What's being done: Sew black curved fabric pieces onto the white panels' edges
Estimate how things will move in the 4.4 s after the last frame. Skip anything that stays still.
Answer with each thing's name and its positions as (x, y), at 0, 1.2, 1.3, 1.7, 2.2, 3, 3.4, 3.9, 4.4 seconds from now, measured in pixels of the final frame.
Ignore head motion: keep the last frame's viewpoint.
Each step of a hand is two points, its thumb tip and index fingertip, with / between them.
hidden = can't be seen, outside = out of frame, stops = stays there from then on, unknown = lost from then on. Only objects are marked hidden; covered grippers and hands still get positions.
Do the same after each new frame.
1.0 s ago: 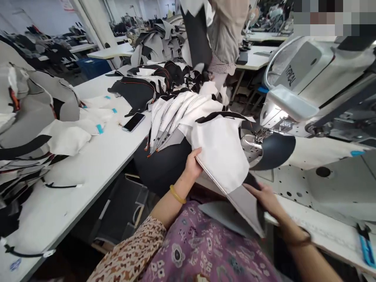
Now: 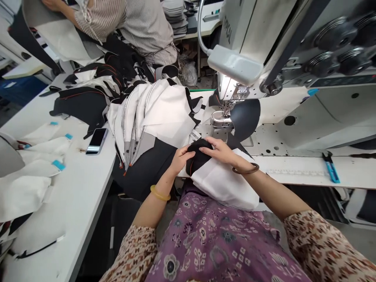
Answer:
black curved fabric piece: (245, 118) (245, 118) (245, 118) (253, 114) (237, 112) (234, 120) (232, 120) (248, 109) (248, 109)
white panel with black and gray sections: (226, 182) (230, 158) (229, 156) (232, 157) (244, 154) (251, 153) (250, 152) (262, 153) (268, 157)
blue-handled snips: (331, 168) (331, 168) (331, 168) (331, 168) (331, 168) (331, 168) (331, 168) (332, 162) (368, 159)
left hand: (198, 150)/(200, 148) (214, 110)/(213, 107) (214, 120)/(217, 118) (212, 125)/(224, 122) (219, 123)/(227, 120) (225, 125)/(231, 120) (224, 126)/(233, 120) (223, 125)/(235, 120) (225, 126)/(230, 122)
right hand: (200, 148)/(203, 147) (220, 120)/(224, 121) (221, 120)/(225, 121) (237, 119)/(238, 131) (241, 110)/(240, 118) (237, 107)/(238, 112) (239, 106)/(238, 109) (338, 179)/(336, 173) (343, 165)/(347, 156)

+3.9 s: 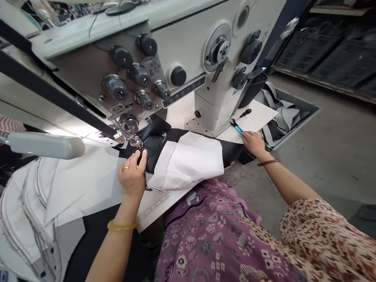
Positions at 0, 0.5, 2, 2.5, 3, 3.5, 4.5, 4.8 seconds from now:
black curved fabric piece: (154, 133) (154, 133) (153, 141) (155, 140) (154, 140) (151, 137) stops
white panel with black and gray sections: (191, 159) (193, 162) (184, 156) (191, 159) (185, 155) (184, 158) (191, 156) (188, 158)
blue-handled snips: (237, 128) (245, 119) hidden hidden hidden hidden (246, 115) (246, 115)
right hand: (245, 138)/(243, 133) (239, 130)/(238, 122) (162, 173)/(157, 175) (166, 161)/(167, 164) (161, 161)/(167, 166) (157, 154)/(162, 158) (159, 157)/(164, 160) (155, 154)/(161, 158)

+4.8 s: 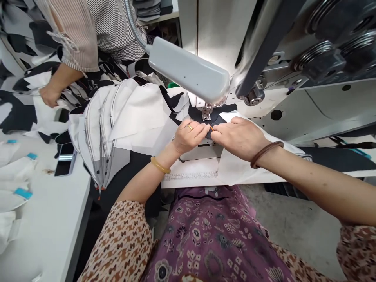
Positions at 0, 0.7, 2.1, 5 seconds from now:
black curved fabric piece: (220, 113) (215, 111) (223, 124) (220, 125)
white panel with black and gray sections: (261, 159) (255, 157) (259, 171) (226, 161)
left hand: (205, 130)/(209, 129) (209, 126)/(206, 126) (206, 134)/(201, 137) (209, 133)/(215, 129)
right hand: (222, 133)/(224, 141) (226, 123)/(223, 124) (230, 152)/(238, 147) (231, 148)/(221, 145)

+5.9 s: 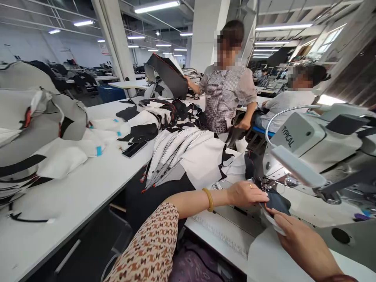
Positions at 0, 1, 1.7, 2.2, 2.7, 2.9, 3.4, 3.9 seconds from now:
black curved fabric piece: (277, 204) (277, 201) (278, 201) (282, 203) (280, 199) (280, 195) stops
white panel with black and gray sections: (279, 257) (277, 258) (288, 269) (357, 281) (351, 263) (350, 258) (346, 257) (344, 258)
right hand: (288, 229)/(270, 219) (283, 231)/(273, 227) (283, 227)/(271, 216) (282, 224)/(272, 223) (287, 222)/(277, 222) (290, 218)/(278, 216) (283, 209)/(277, 212) (279, 208)/(274, 214)

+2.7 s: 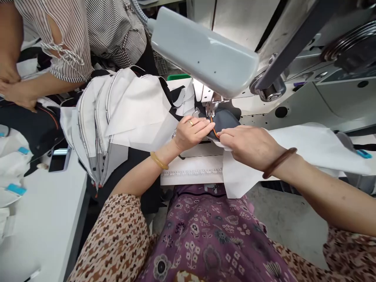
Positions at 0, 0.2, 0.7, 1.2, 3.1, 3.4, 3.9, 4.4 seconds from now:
black curved fabric piece: (226, 120) (225, 115) (223, 114) (224, 114) (209, 121) (223, 118) (225, 116) (219, 109)
white panel with black and gray sections: (285, 149) (285, 145) (282, 146) (280, 147) (235, 184) (281, 162) (282, 149) (264, 161)
left hand: (207, 127)/(214, 125) (210, 128)/(214, 120) (213, 126)/(211, 124) (209, 127)/(214, 124) (175, 156)/(175, 142) (210, 131)/(215, 129) (209, 126)/(213, 123) (211, 120)/(204, 125)
right hand: (234, 141)/(227, 145) (236, 136)/(227, 138) (227, 132)/(224, 136) (224, 132)/(223, 139) (216, 148)/(223, 155) (219, 149)/(216, 152) (232, 141)/(227, 144) (234, 133)/(232, 131)

